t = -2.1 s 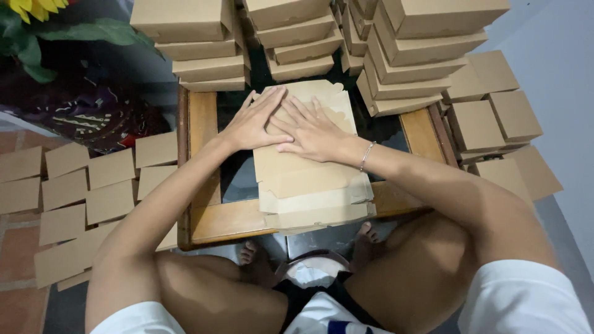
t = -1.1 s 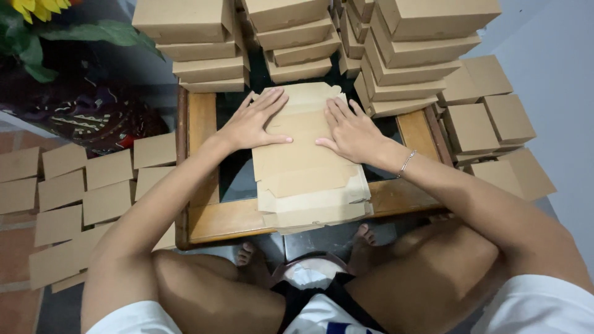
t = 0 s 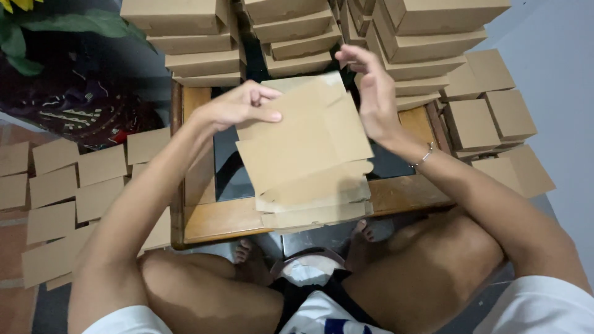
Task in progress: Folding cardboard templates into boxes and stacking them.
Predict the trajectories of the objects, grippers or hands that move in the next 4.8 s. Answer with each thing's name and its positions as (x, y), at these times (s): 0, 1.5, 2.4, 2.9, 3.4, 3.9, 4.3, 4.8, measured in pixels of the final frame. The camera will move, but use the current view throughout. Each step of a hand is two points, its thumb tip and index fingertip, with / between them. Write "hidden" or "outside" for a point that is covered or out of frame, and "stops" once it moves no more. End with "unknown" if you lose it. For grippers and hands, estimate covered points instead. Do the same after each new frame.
flat brown cardboard box template: (304, 135) (310, 173) (310, 163) stops
left hand: (282, 122)/(297, 113) (287, 108)/(290, 99) (279, 104)/(291, 89) (268, 104)/(279, 101) (264, 108)/(277, 107) (276, 116)/(282, 106) (293, 136)/(294, 108) (324, 156)/(327, 119)
right hand: (369, 76)/(343, 48) (300, 113)/(301, 87) (328, 98)/(321, 91) (331, 94)/(328, 98) (336, 101)/(327, 105) (332, 105)/(330, 106) (337, 111)/(326, 113) (331, 104)/(309, 107)

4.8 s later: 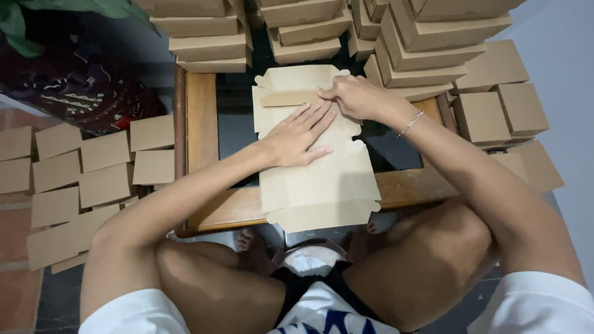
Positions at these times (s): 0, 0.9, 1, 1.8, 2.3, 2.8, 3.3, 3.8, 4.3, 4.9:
flat brown cardboard box template: (316, 159) (315, 158) (316, 158) (316, 158) (317, 157) (317, 156) (317, 156) (316, 156) (317, 155) (313, 138)
left hand: (332, 152)/(336, 113) (331, 152)/(327, 128) (331, 152)/(325, 130) (335, 146)/(331, 110) (343, 125)/(331, 86) (341, 124)/(330, 90) (306, 124)/(297, 92) (286, 123)/(274, 94) (300, 120)/(279, 88) (268, 66)/(273, 77)
right hand: (340, 97)/(317, 100) (299, 104)/(276, 103) (296, 106)/(278, 105) (336, 108)/(335, 107) (341, 114)/(349, 117) (348, 112)/(348, 94) (350, 111)/(347, 93) (350, 111)/(347, 97) (347, 107)/(351, 115) (340, 114)/(348, 85)

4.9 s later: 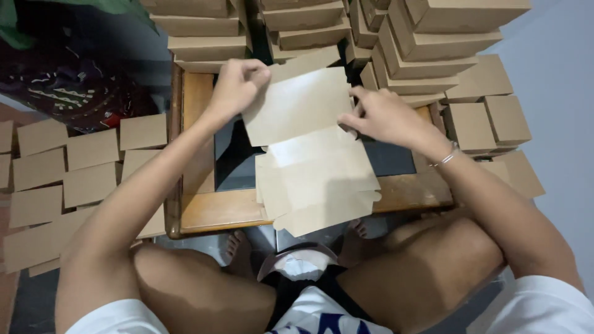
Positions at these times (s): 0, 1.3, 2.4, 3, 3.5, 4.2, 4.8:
flat brown cardboard box template: (311, 144) (353, 145) (353, 151) stops
left hand: (268, 71)/(272, 82) (291, 144)/(266, 165) (277, 174)/(277, 168) (276, 177)/(273, 169) (272, 174)/(273, 169) (272, 172)/(272, 159) (269, 171)/(275, 156)
right hand: (339, 121)/(347, 92) (361, 101)/(361, 56) (283, 189)/(291, 168) (288, 188)/(279, 179) (289, 198)/(279, 183) (295, 197)/(286, 184) (280, 204)/(292, 183)

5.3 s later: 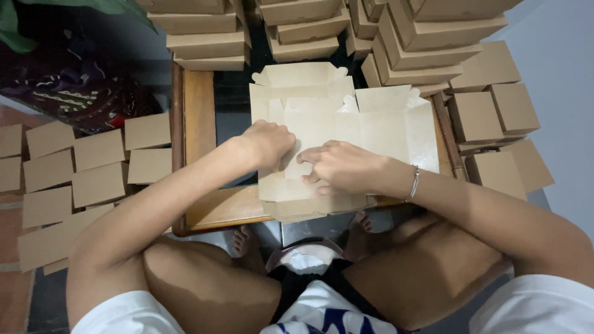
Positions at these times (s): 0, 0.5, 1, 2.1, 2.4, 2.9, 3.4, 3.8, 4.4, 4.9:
flat brown cardboard box template: (355, 145) (355, 145) (356, 143) (349, 139) (345, 146) (339, 143) (378, 155) (321, 157) (318, 147) (317, 146)
left hand: (276, 162)/(281, 157) (280, 170)/(282, 166) (284, 172)/(286, 163) (284, 172)/(284, 168) (268, 174)/(269, 171) (265, 196)/(269, 183) (262, 151)/(253, 145) (242, 153)/(252, 147) (237, 126)/(238, 133) (269, 182)/(263, 176)
right hand: (318, 192)/(312, 181) (324, 197)/(319, 175) (321, 200)/(317, 174) (319, 182)/(314, 170) (320, 181)/(316, 175) (318, 183)/(317, 180) (354, 175)/(355, 173) (299, 190)/(306, 183) (305, 184)/(310, 181) (299, 177)/(317, 184)

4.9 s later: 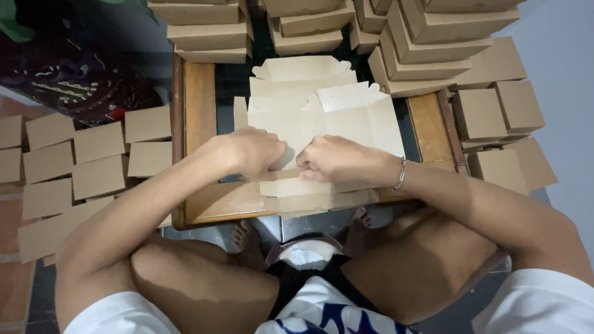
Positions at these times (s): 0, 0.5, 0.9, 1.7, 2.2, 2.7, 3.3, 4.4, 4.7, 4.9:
left hand: (271, 177)/(265, 171) (261, 175)/(262, 167) (265, 174)/(257, 159) (263, 175)/(258, 163) (270, 168)/(259, 164) (270, 169)/(259, 163) (269, 168)/(263, 161) (310, 184)/(299, 157) (313, 183)/(303, 167) (305, 183)/(298, 168)
right hand: (301, 172)/(319, 179) (294, 169)/(316, 170) (302, 178)/(319, 164) (280, 184)/(298, 165) (262, 183)/(283, 159) (273, 184)/(296, 158) (298, 183)/(322, 157) (319, 190)/(333, 164) (323, 200)/(334, 172) (314, 198)/(322, 168)

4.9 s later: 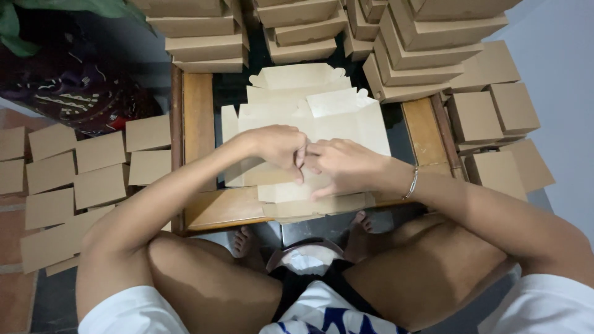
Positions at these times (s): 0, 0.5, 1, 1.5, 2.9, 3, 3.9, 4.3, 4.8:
left hand: (301, 187)/(295, 172) (288, 190)/(282, 174) (297, 177)/(289, 171) (287, 166)/(287, 164) (293, 169)/(280, 165) (293, 170)/(280, 166) (301, 173)/(287, 162) (297, 173)/(279, 166) (296, 180)/(286, 161)
right hand: (310, 201)/(318, 171) (299, 184)/(310, 173) (294, 169)/(309, 169) (308, 172)/(319, 160) (301, 178)/(311, 161) (300, 179)/(311, 161) (295, 181)/(310, 162) (310, 175)/(320, 156) (324, 177)/(327, 156)

